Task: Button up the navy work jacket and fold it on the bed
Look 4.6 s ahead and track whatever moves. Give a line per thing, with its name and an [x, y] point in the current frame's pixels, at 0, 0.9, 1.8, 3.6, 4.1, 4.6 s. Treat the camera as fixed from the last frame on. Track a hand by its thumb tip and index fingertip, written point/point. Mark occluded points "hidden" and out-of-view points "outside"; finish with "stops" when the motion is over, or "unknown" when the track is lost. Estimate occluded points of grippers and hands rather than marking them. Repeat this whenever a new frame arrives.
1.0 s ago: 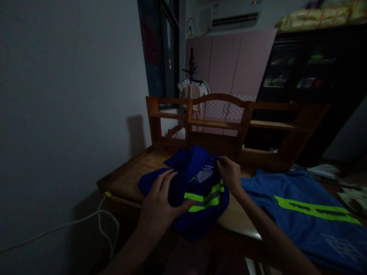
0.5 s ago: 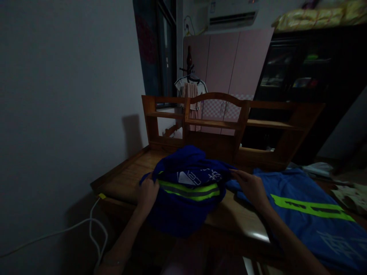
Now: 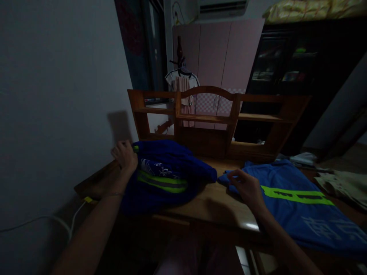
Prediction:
navy work jacket with reflective stripes: [165, 174] [165, 176] [161, 177] [156, 144] [190, 153] [197, 167]
left hand: [134, 152]/[129, 143] [148, 157]/[154, 149] [134, 163]/[146, 156] [165, 96]/[177, 80] [164, 111]/[169, 109] [198, 138]/[201, 138]
right hand: [231, 177]/[230, 177] [212, 188]/[207, 178] [208, 189]/[204, 181] [173, 147]/[173, 143] [236, 130]/[232, 130] [236, 146]/[245, 125]

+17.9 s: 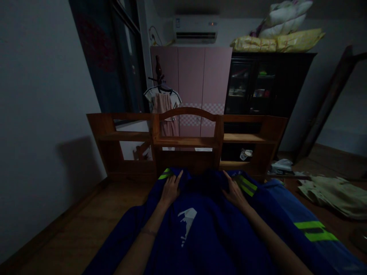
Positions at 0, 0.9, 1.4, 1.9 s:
navy work jacket with reflective stripes: [202, 225] [193, 242] [187, 253] [186, 267]
right hand: [223, 187]/[226, 172] [176, 223]/[177, 217] [168, 196]/[168, 204] [180, 223]/[182, 226]

